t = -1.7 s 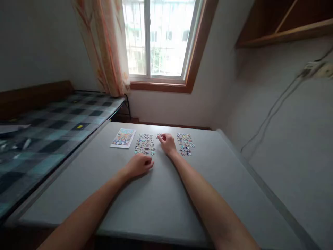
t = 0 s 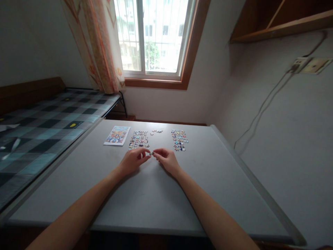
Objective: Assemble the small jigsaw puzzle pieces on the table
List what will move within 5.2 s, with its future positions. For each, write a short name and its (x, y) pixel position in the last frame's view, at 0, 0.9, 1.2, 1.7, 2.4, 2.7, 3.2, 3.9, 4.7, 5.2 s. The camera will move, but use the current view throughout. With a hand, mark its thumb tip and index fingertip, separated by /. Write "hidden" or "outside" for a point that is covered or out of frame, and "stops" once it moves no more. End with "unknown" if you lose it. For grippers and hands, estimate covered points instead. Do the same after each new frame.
small jigsaw puzzle piece: (151, 153) (151, 155) (151, 155) (151, 155) (151, 156) (150, 156) (151, 155) (140, 151) (129, 152) (129, 152)
left hand: (149, 156)/(149, 154) (149, 157)/(149, 154) (149, 157)/(149, 155) (149, 157)/(149, 155) (149, 158)/(149, 156) (149, 159)/(149, 157) (149, 158)/(148, 156) (139, 155)/(139, 152) (128, 153)/(127, 152) (127, 153)/(127, 153)

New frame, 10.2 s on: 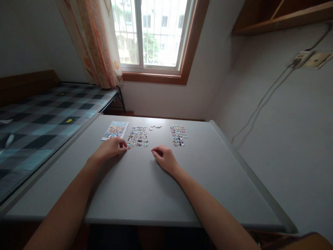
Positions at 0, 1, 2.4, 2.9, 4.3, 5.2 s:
small jigsaw puzzle piece: (151, 129) (151, 130) (134, 141) (149, 128) stops
left hand: (128, 149)/(126, 149) (129, 151)/(127, 151) (132, 144)/(133, 145) (133, 140)/(132, 140) (129, 151)/(123, 150) (142, 155)/(134, 159)
right hand: (154, 152)/(151, 153) (153, 134)/(151, 131) (137, 143)/(135, 142) (152, 128)/(150, 129) (149, 131)/(148, 130) (158, 139)/(155, 137)

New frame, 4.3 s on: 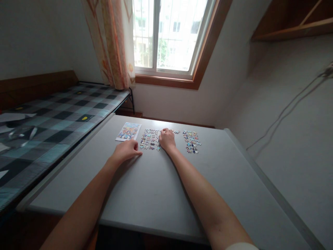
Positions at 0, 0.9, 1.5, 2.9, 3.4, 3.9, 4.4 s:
small jigsaw puzzle piece: (172, 132) (172, 132) (172, 132) (173, 133) (171, 142) (174, 149) (176, 149)
left hand: (142, 153)/(135, 152) (155, 159)/(146, 162) (156, 160)/(148, 163) (156, 160)/(148, 164) (156, 161)/(148, 164) (160, 162)/(152, 166) (160, 163)/(152, 167)
right hand: (161, 135)/(160, 134) (170, 144)/(167, 141) (170, 144)/(166, 141) (168, 141)/(169, 133) (167, 147)/(165, 141) (168, 149)/(168, 148) (170, 149)/(170, 148)

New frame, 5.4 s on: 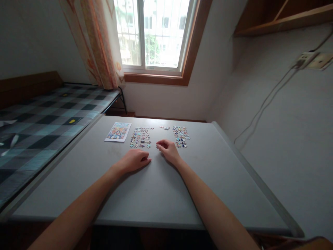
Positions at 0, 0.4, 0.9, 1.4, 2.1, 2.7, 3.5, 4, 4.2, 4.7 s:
small jigsaw puzzle piece: (157, 146) (155, 146) (152, 147) stops
left hand: (151, 160)/(143, 164) (150, 160)/(143, 164) (150, 160)/(143, 164) (150, 160)/(143, 163) (149, 152)/(149, 147) (150, 153)/(152, 148) (149, 153)/(149, 148) stops
right hand: (157, 146)/(156, 145) (155, 147)/(155, 146) (154, 150)/(151, 149) stops

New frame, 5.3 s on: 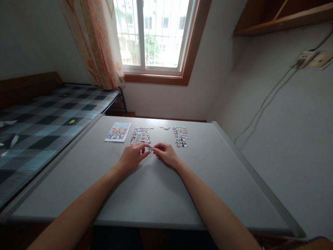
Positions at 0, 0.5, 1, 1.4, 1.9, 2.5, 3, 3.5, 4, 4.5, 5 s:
small jigsaw puzzle piece: (150, 149) (152, 133) (152, 130) stops
left hand: (149, 152)/(149, 149) (149, 151)/(150, 149) (149, 152)/(151, 152) (149, 152)/(150, 153) (149, 152)/(150, 153) (149, 152)/(150, 153) (149, 153)/(150, 154) (149, 154)/(150, 155) stops
right hand: (152, 149)/(153, 151) (153, 134)/(153, 136) (151, 129)/(153, 131) (151, 131)/(153, 131) (153, 132)/(153, 135) (153, 132)/(152, 136) (166, 130)/(164, 128) (167, 129)/(163, 128) (165, 129)/(165, 127) (153, 133)/(150, 127) (153, 132)/(150, 129)

